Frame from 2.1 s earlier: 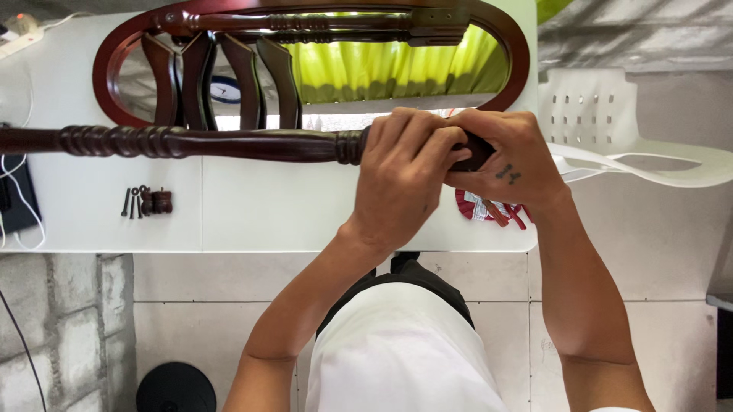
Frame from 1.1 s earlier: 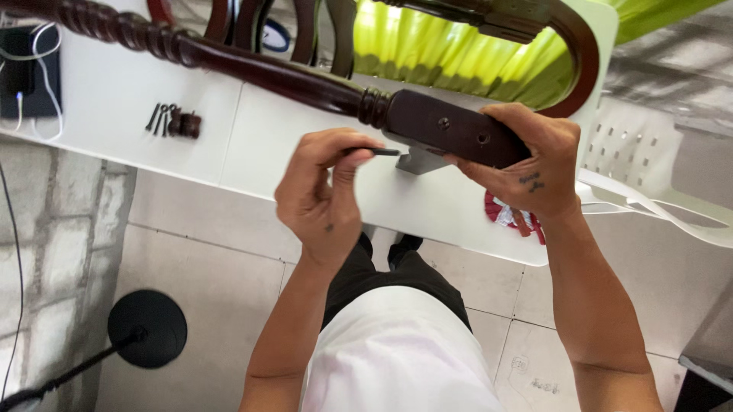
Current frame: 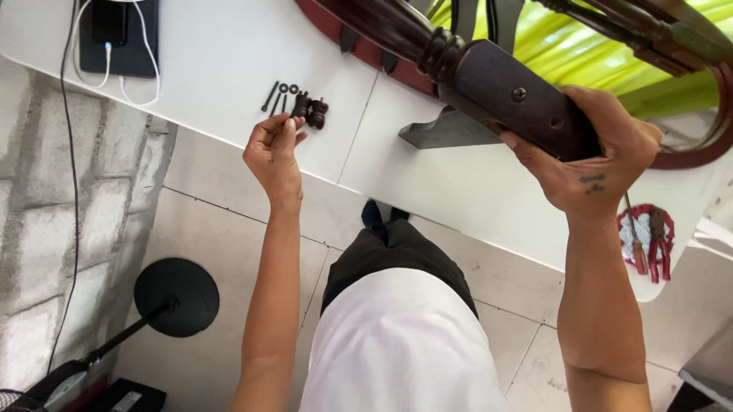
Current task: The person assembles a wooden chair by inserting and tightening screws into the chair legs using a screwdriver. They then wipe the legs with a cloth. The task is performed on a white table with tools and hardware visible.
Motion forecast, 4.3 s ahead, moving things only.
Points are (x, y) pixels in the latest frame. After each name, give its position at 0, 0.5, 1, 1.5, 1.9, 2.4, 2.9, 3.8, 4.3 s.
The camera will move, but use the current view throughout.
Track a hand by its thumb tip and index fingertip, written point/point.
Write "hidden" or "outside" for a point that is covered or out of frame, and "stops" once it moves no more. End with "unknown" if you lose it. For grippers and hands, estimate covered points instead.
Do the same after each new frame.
long turned wooden post: (424, 48) (414, 42) (411, 35) (422, 34) (418, 29) (415, 27) (387, 15) (445, 66) (569, 155)
left hand: (290, 120)/(289, 115) (273, 132)/(276, 131) (285, 123)/(285, 124) (292, 126)/(291, 127) (287, 124)/(288, 128) (287, 128)/(285, 128) (284, 37)/(314, 23) outside/(422, 19) (481, 58)/(487, 108)
right hand: (510, 136)/(555, 103) (494, 119)/(538, 81) (483, 118)/(526, 84) (489, 117)/(532, 83) (487, 112)/(527, 77) (490, 110)/(534, 75) (495, 112)/(536, 85) (583, 185)/(642, 149) (669, 245)/outside

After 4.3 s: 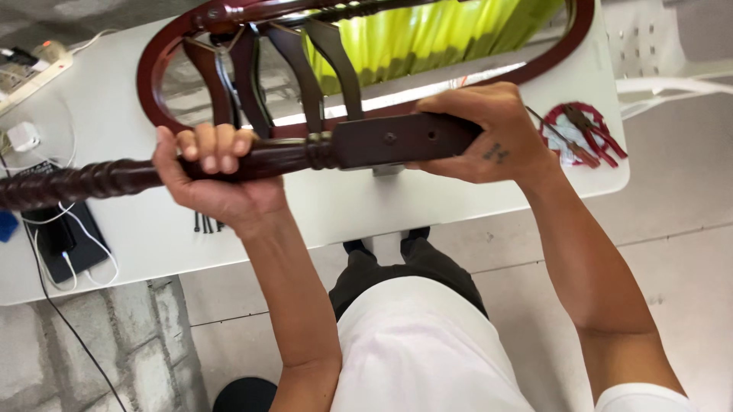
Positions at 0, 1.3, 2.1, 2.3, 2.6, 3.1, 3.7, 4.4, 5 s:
long turned wooden post: (261, 158) (258, 158) (266, 143) (259, 144) (257, 141) (242, 145) (238, 147) (237, 150) (234, 157)
red-handled screwdriver: (569, 143) (535, 147) (518, 133) (573, 133) (505, 122) (427, 43) (417, 50) (383, 22) (369, 82)
black bolt: (391, 138) (391, 138) (391, 138) (391, 138) (391, 138) (391, 138) (381, 114) (377, 117) (371, 117)
left hand: (159, 137)/(188, 164) (143, 136)/(163, 165) (171, 118)/(190, 146) (167, 114)/(187, 142) (169, 116)/(189, 144) (165, 121)/(186, 148) (167, 122)/(186, 150) (163, 128)/(183, 154) (165, 138)/(183, 160)
right hand: (411, 165)/(418, 111) (541, 162)/(548, 152) (529, 118)/(543, 114) (623, 58)/(601, 72) outside/(547, 57) outside outside outside outside/(417, 15)

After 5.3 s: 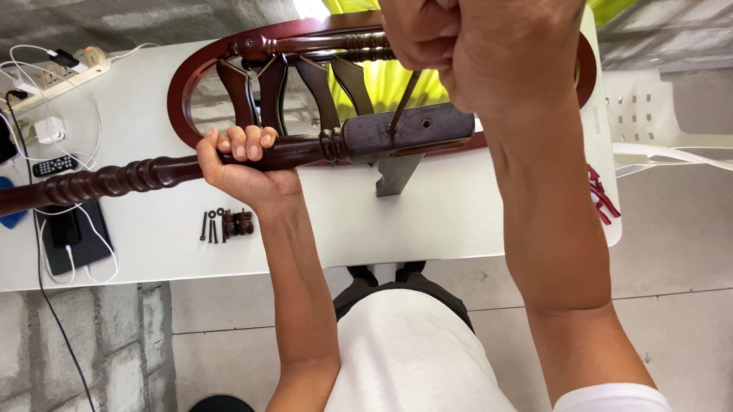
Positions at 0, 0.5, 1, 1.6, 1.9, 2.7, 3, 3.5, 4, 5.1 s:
long turned wooden post: (269, 153) (265, 164) (266, 165) (264, 164) (264, 166) (262, 168) (264, 169) (263, 169) (263, 169) (255, 170)
red-handled screwdriver: (412, 82) (419, 81) (407, 94) (412, 80) (413, 73) (403, 65) (396, 105) (398, 96) (414, 56) (405, 67)
black bolt: (392, 130) (397, 146) (397, 145) (394, 140) (397, 143) stops
right hand: outside/(464, 43) outside/(452, 0) outside/(434, 39) outside/(438, 3) outside/(433, 12) outside/(417, 25) outside/(420, 33) outside/(412, 16) outside/(410, 17) outside/(409, 23)

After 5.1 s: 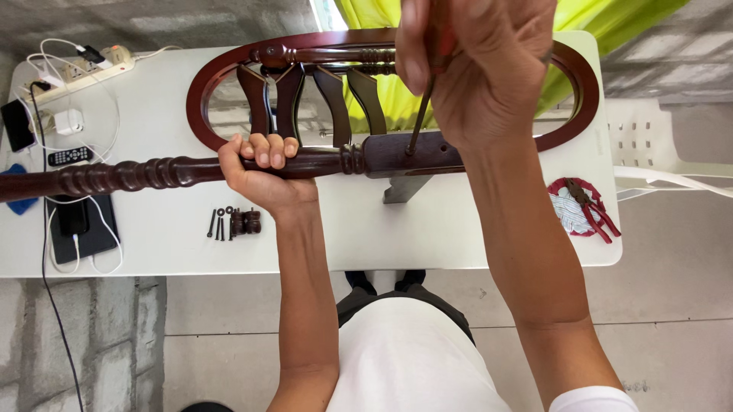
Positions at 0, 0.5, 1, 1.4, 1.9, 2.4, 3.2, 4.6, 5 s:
red-handled screwdriver: (434, 73) (433, 66) (439, 68) (439, 73) (441, 72) (446, 63) (446, 69) (451, 69) (451, 90)
right hand: outside/(441, 34) outside/(435, 20) outside/(448, 19) outside/(453, 22) outside/(449, 16) outside/(451, 27) outside/(458, 23) outside/(471, 28) outside/(457, 42)

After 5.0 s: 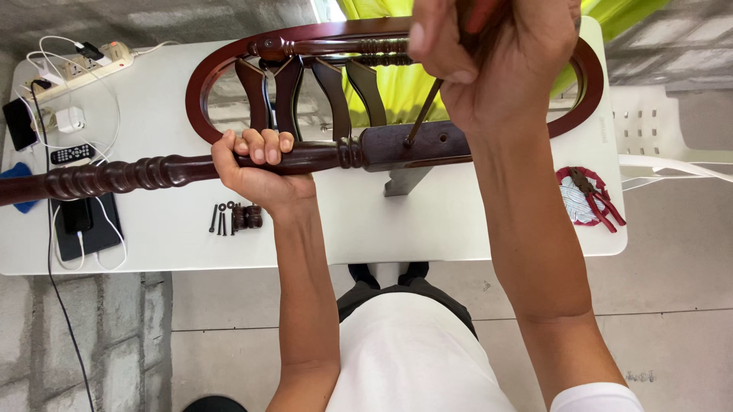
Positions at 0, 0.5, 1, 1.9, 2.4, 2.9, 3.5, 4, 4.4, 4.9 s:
red-handled screwdriver: (441, 80) (427, 72) (441, 61) (441, 60) (434, 59) (431, 82) (428, 89) (426, 100) (430, 80) (435, 80)
right hand: outside/(446, 31) outside/(446, 25) outside/(468, 15) outside/(465, 23) outside/(459, 16) outside/(457, 30) outside/(455, 7) outside/(454, 9) outside/(453, 28) outside/(456, 25)

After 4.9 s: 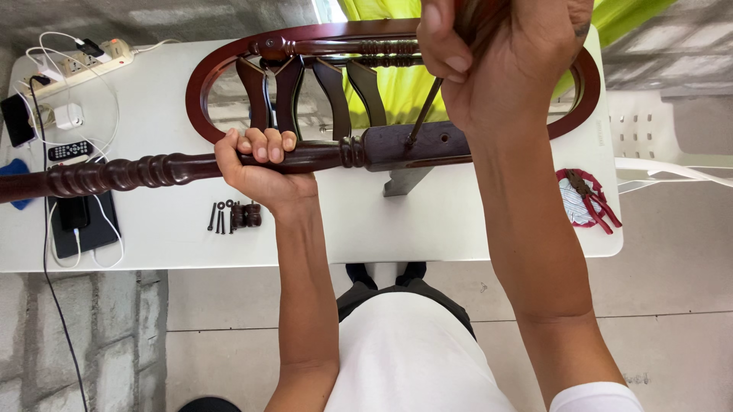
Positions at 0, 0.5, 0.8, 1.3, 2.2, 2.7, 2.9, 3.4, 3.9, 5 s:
long turned wooden post: (269, 164) (267, 163) (271, 164) (268, 162) (275, 162) (295, 157) (297, 154) (296, 155) (298, 153) (286, 123)
curved wooden foot piece: (405, 181) (405, 181) (405, 181) (405, 181) (405, 181) (405, 181) (405, 181) (405, 181) (403, 175) (472, 172)
red-handled screwdriver: (441, 78) (481, 110) (501, 126) (482, 118) (600, 59) (505, 178) (451, 202) (449, 238) hidden (500, 215)
black bolt: (409, 143) (406, 136) hidden hidden (508, 79) (467, 188) (429, 207) (416, 220) (409, 194) (468, 195)
left hand: (232, 132)/(244, 154) (227, 133)/(241, 153) (223, 132)/(238, 154) (226, 131)/(240, 154) (227, 130)/(241, 153) (225, 129)/(239, 152) (223, 128)/(238, 150) (223, 130)/(239, 152) (225, 128)/(241, 150) (223, 103)/(252, 113)
right hand: outside/(463, 23) outside/(479, 14) (389, 146)/(430, 124) (412, 125)/(432, 117) (533, 62)/(538, 52) (484, 195)/(485, 192) (437, 210)/(440, 203) (425, 226)/(423, 227) (416, 192)/(414, 188) (474, 189)/(470, 184)

